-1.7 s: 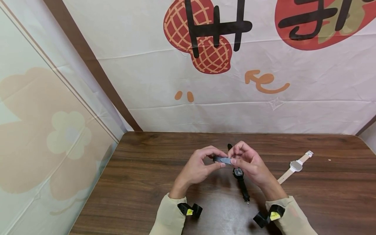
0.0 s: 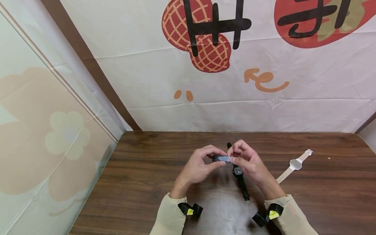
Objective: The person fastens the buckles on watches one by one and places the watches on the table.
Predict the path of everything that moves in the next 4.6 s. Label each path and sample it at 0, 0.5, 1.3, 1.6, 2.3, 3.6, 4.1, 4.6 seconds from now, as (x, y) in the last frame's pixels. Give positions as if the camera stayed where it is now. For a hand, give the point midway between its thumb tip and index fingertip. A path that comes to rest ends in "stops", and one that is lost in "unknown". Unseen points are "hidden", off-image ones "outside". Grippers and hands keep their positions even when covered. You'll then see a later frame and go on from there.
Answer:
left hand: (219, 160) (219, 156) (216, 150) (217, 151) (215, 152) stops
right hand: (225, 156) (225, 153) (222, 149) (222, 150) (220, 152) stops

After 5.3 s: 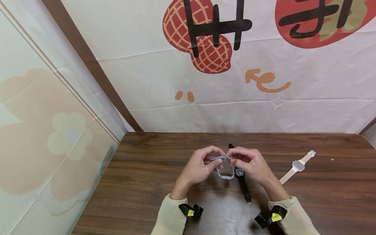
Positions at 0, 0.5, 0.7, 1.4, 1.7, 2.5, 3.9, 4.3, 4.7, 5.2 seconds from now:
light blue watch: (226, 167) (223, 164) (223, 164) (213, 160) (207, 158) (205, 159) stops
left hand: (216, 158) (216, 156) (214, 156) (203, 153) (198, 151) (195, 152) (192, 151) (191, 151) (189, 150) (187, 148)
right hand: (221, 157) (221, 155) (221, 154) (210, 150) (204, 150) (202, 151) (202, 153) (202, 153) (205, 152) (219, 147)

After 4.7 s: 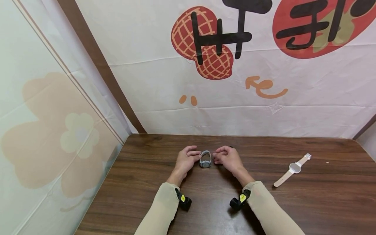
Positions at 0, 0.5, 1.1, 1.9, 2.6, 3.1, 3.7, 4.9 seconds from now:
black watch: (239, 173) (239, 173) (239, 173) (239, 173) (240, 174) (240, 173) (239, 173) (242, 162)
left hand: (192, 151) (190, 149) (212, 158) (229, 176) (233, 181) (233, 181) (232, 181) (226, 171)
right hand: (207, 153) (220, 149) (229, 148) (229, 150) (228, 151) (227, 152) (227, 151) (241, 140)

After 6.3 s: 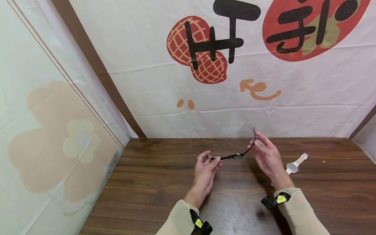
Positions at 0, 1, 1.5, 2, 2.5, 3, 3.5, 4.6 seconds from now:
black watch: (236, 155) (230, 155) (230, 156) (228, 159) (231, 163) (228, 168) (225, 170) (222, 172)
left hand: (208, 155) (204, 149) (204, 147) (204, 148) (208, 148) (208, 148) (209, 146) (211, 146)
right hand: (247, 137) (242, 140) (240, 140) (238, 142) (237, 144) (234, 147) (229, 151) (221, 158)

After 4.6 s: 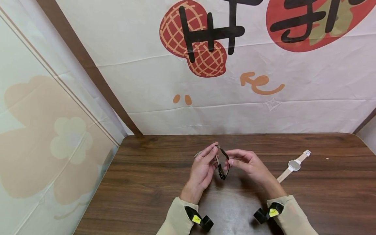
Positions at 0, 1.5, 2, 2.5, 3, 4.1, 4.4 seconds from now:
left hand: (209, 145) (216, 151) (215, 150) stops

